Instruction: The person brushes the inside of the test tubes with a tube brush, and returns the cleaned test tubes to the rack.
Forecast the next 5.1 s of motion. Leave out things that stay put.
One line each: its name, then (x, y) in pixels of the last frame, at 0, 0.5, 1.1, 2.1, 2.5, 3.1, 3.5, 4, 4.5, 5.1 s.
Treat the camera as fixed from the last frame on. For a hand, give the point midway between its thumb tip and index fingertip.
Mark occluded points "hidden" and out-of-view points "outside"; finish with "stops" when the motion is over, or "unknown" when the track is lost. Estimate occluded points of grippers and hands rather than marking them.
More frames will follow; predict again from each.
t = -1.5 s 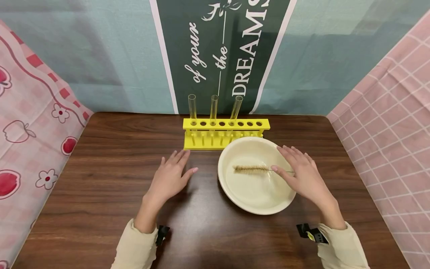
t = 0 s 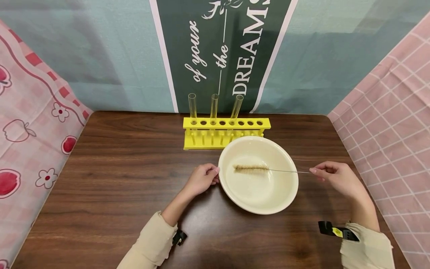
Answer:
cream plastic basin: (258, 175) (257, 175) (236, 175) (212, 176) stops
wire-handled tube brush: (271, 170) (270, 170) (250, 169) (226, 169) stops
left hand: (224, 172) (223, 173) (201, 174) (175, 175) (174, 172) (175, 150) (183, 131) (191, 117) (196, 117) (198, 118)
right hand: (320, 171) (319, 174) (294, 173) (268, 172) (268, 173) (268, 175) stops

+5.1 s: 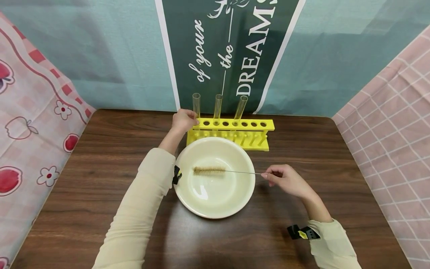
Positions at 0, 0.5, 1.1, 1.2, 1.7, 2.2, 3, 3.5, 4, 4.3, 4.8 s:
clear glass test tube: (197, 116) (197, 116) (196, 115) (195, 113) (190, 105) (183, 93) (165, 118) (168, 129) (166, 150) (167, 155) (167, 158)
left hand: (201, 119) (202, 121) (202, 120) (201, 119) (198, 113) (191, 103) (170, 126) (166, 140) (164, 153) (162, 157) (163, 161)

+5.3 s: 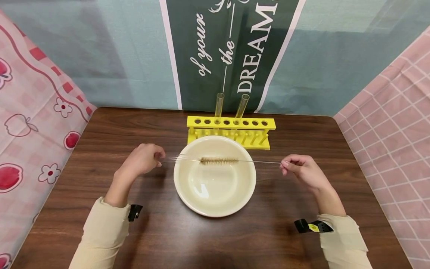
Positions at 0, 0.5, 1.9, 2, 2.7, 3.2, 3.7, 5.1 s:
clear glass test tube: (168, 159) (169, 160) (171, 159) (171, 159) (171, 158) (172, 155) (174, 155) (178, 155)
left hand: (164, 163) (166, 164) (168, 162) (168, 162) (169, 161) (170, 158) (171, 157) (175, 157)

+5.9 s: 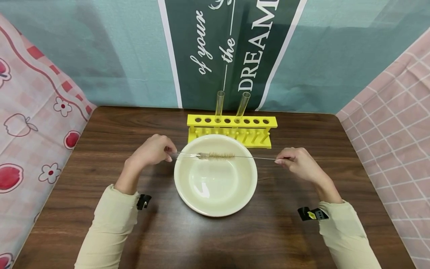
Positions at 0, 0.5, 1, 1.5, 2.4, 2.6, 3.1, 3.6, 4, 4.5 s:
wire-handled tube brush: (241, 156) (237, 155) (231, 154) (227, 155) (213, 155) (211, 156) (206, 157) stops
clear glass test tube: (179, 155) (182, 153) (184, 153) (186, 153) (189, 154) (190, 155) (194, 155) (197, 157) stops
left hand: (176, 158) (174, 158) (176, 158) (178, 158) (184, 159) (184, 159) (186, 159) (188, 159) (190, 162) (193, 161)
right hand: (282, 163) (280, 163) (274, 161) (271, 160) (258, 163) (256, 163) (248, 164) (242, 165) stops

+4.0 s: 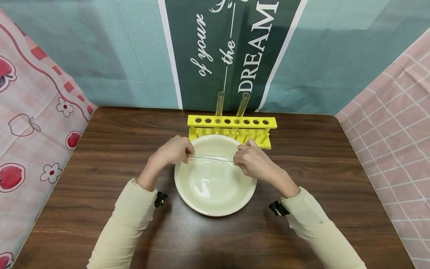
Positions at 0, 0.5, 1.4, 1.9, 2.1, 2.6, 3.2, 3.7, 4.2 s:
wire-handled tube brush: (204, 158) (205, 157) (207, 158) (208, 158) (208, 158) (209, 158) (210, 157) (212, 157) (214, 158)
right hand: (241, 166) (242, 163) (246, 163) (249, 161) (249, 161) (250, 160) (252, 159) (254, 159) (257, 159)

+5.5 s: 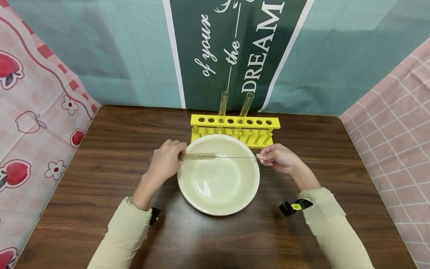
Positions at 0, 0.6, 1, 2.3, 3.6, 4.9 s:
wire-handled tube brush: (220, 157) (228, 156) (261, 151) (240, 157) (240, 158) (236, 158)
clear glass test tube: (185, 157) (174, 156) (144, 160) (163, 160) (167, 163) (174, 161)
left hand: (183, 158) (168, 158) (142, 163) (162, 162) (166, 168) (174, 165)
right hand: (266, 159) (276, 159) (307, 162) (289, 165) (287, 164) (279, 163)

